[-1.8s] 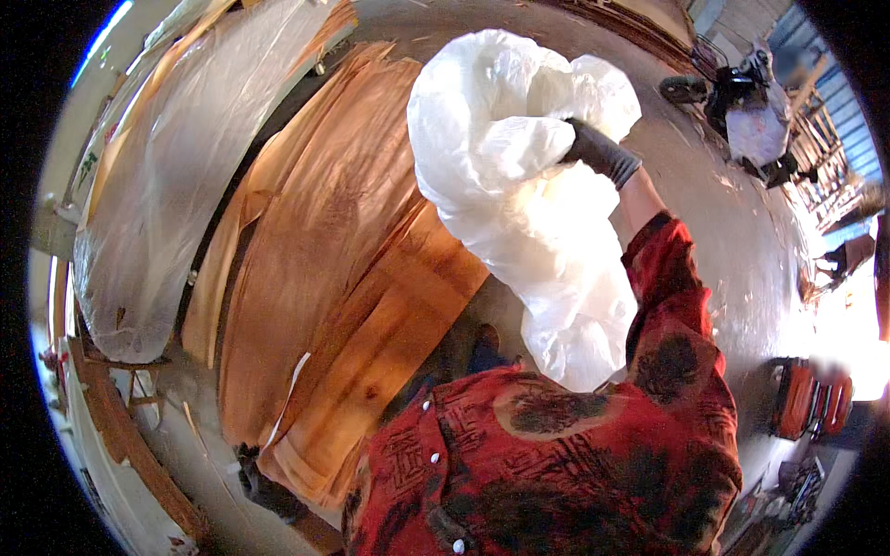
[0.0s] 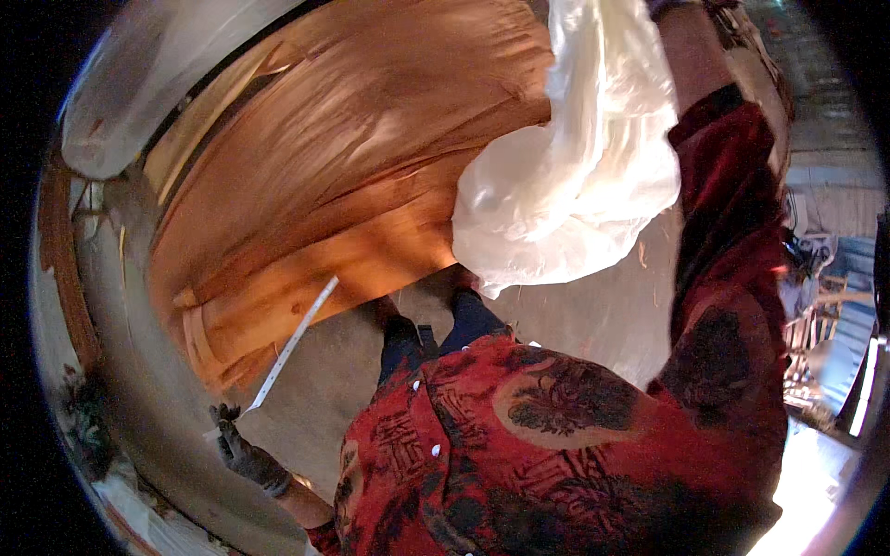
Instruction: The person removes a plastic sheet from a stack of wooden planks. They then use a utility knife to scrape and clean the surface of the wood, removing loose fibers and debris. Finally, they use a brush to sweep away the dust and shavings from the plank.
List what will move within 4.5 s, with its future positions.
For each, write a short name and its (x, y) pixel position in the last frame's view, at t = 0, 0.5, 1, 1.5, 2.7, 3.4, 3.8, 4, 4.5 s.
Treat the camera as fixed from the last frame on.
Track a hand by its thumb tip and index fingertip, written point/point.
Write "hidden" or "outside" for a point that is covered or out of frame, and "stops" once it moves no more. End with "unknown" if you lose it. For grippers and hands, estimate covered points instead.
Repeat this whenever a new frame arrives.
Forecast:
white plastic sheet: hidden (380, 201) (389, 219) (355, 245) (254, 326) (210, 299) (207, 329) (201, 343) (307, 283)
white tape strip: (289, 347) (267, 448) (293, 440) (272, 414) (254, 482) (265, 497) (248, 525) (247, 498) (236, 494)
left hand: (225, 420)/(221, 403) (261, 480)/(257, 472) (257, 465)/(254, 456) (260, 447)/(261, 437) (245, 513)/(245, 507) (265, 544)/(271, 540) (242, 521)/(248, 518) (241, 525)/(248, 523) (234, 516)/(240, 514)

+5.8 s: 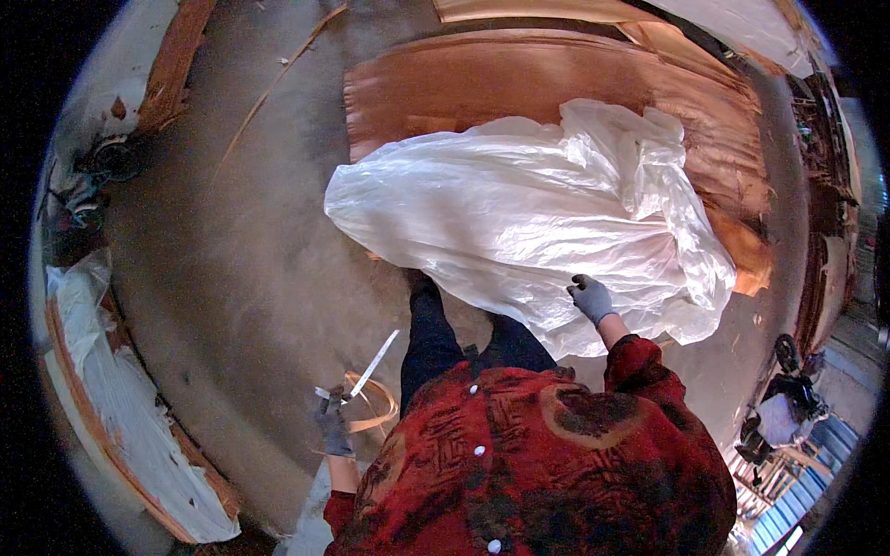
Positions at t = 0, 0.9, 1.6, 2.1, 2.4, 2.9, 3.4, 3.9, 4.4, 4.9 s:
white plastic sheet: (542, 222) (501, 221) (529, 208) (626, 247) stops
white tape strip: (370, 368) (381, 358) (381, 332) (393, 343) (407, 296) (451, 292) (595, 316) (648, 335) (703, 359) (669, 396)
left hand: (336, 394)/(337, 390) (357, 395)/(362, 398) (360, 378)/(364, 381) (362, 319)/(365, 319) (369, 274)/(372, 273) (452, 272)/(452, 270) (601, 317)/(594, 315) (651, 334)/(644, 334) (711, 355)/(705, 354) (671, 402)/(663, 402)
right hand: (569, 286)/(574, 276) (491, 165)/(497, 150) (500, 195)/(510, 175) (569, 362)/(571, 350) (518, 455)/(516, 451) (470, 460)/(477, 457) (555, 477)/(554, 475) (607, 476)/(605, 473) (643, 467)/(640, 466) (740, 411)/(739, 408)

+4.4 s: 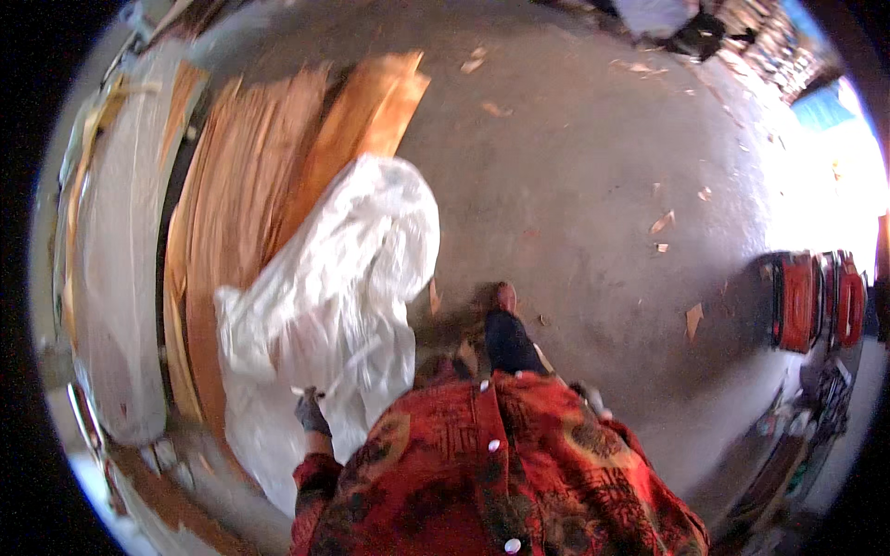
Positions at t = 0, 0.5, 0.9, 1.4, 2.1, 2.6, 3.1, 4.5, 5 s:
white plastic sheet: (327, 320) (327, 320) (327, 320) (327, 320) (327, 320) (327, 320) (327, 320) (302, 158) (302, 145)
white tape strip: (341, 370) (404, 404) (420, 319) (433, 268) (506, 230) (469, 212) (460, 223) (424, 198) (436, 177)
left hand: (310, 394)/(315, 396) (391, 425)/(396, 427) (396, 346)/(400, 345) (448, 290)/(450, 292) (531, 231)/(533, 239) (475, 220)/(487, 225) (477, 226)/(486, 230) (445, 206)/(451, 210) (443, 199)/(449, 205)
right hand: (568, 395)/(567, 395) (537, 164)/(536, 160) (470, 130)/(468, 133) (380, 92)/(381, 94) (347, 177)/(346, 174) (378, 92)/(375, 96) (352, 152)/(352, 152) outside outside

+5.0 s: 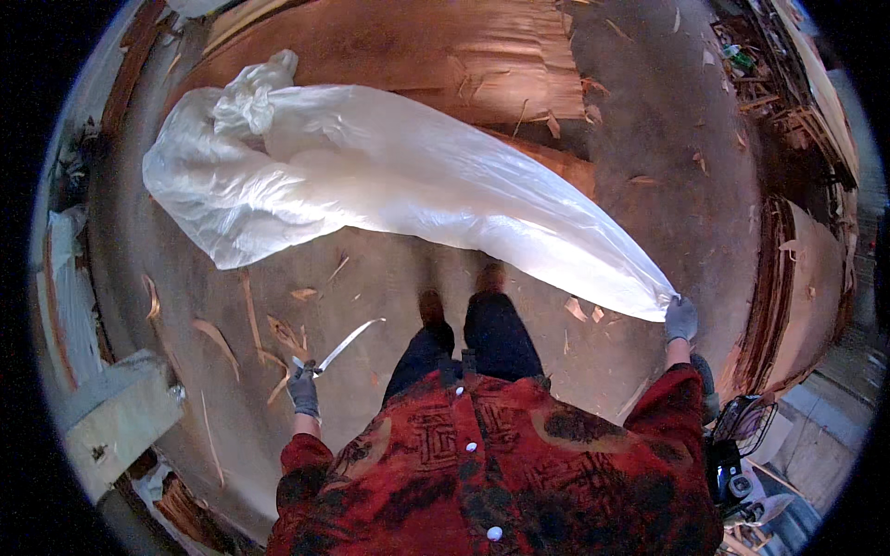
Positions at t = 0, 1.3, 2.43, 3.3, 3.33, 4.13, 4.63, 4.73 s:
white plastic sheet: (382, 167) (435, 204) (471, 204) (482, 198) (477, 199) (365, 154) stops
white tape strip: (345, 343) (427, 433) (456, 333) (424, 382) (424, 383) (434, 362) (472, 308) (482, 301)
left hand: (309, 364)/(312, 364) (409, 450)/(410, 455) (479, 269)/(480, 272) (409, 411)/(411, 418) (409, 412)/(411, 418) (419, 388)/(418, 394) (439, 317)/(441, 313) (448, 324)/(448, 318)
right hand: (676, 297)/(683, 302) (533, 202)/(552, 179) (548, 237)/(557, 243) (596, 223)/(602, 226) (595, 224)/(602, 229) (586, 373)/(583, 376) (655, 276)/(652, 275) (667, 267)/(663, 264)

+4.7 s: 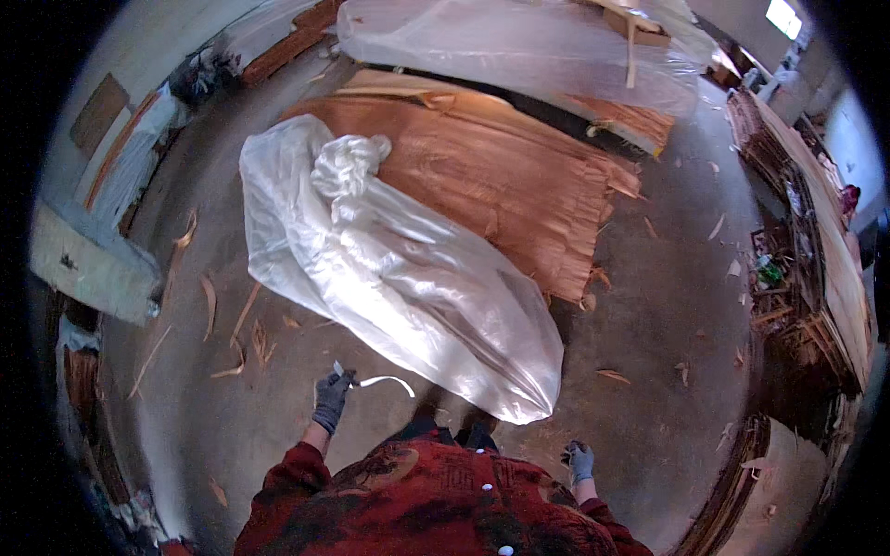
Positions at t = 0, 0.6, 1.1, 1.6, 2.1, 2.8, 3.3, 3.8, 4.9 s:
white tape strip: (382, 379) (415, 347) (536, 340) (634, 327) (699, 316) (794, 331) (822, 356) (837, 394) (850, 414)
left hand: (352, 377)/(355, 376) (423, 355)/(427, 359) (497, 340)/(499, 340) (579, 300)/(579, 297) (706, 298)/(707, 298) (799, 319)/(801, 311) (824, 356)/(827, 356) (836, 390)/(843, 390) (850, 412)/(856, 408)
right hand: (570, 447)/(568, 445) (561, 454)/(557, 455) (587, 471)/(580, 472) (651, 480)/(646, 483) (666, 469)/(660, 472) (731, 451)/(725, 453) (807, 405)/(805, 404) (837, 394)/(835, 393) (850, 414)/(850, 413)

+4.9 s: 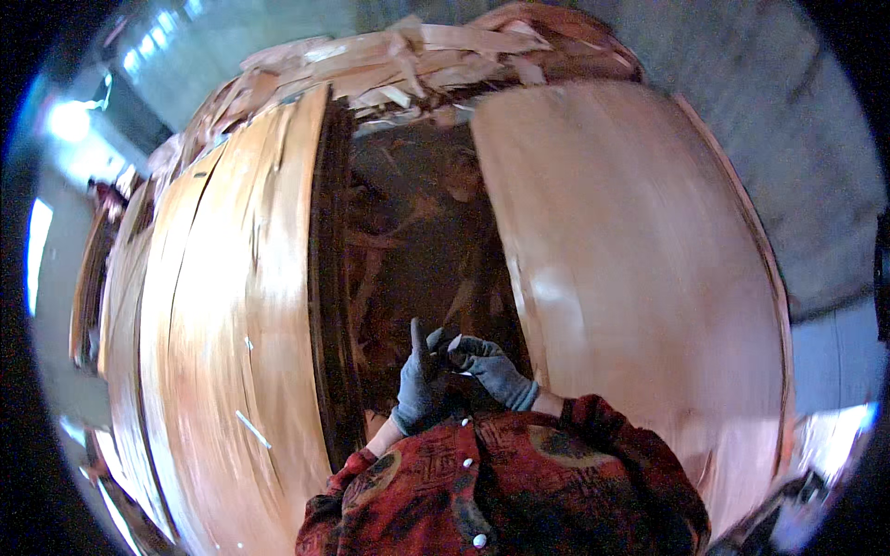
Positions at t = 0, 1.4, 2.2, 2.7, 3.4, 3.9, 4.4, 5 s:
white tape strip: (456, 364) (386, 82) (332, 101) (323, 112) stops
left hand: (448, 364)/(411, 320) (302, 152)/(287, 151) (281, 153)/(266, 156) (284, 146)/(269, 148) (284, 143)/(270, 146) (284, 148)/(261, 152) (273, 151)/(248, 156) (298, 145)/(270, 151)
right hand: (456, 359)/(445, 348) (380, 79)/(383, 83) (328, 99)/(334, 108) (319, 111)/(326, 116) stops

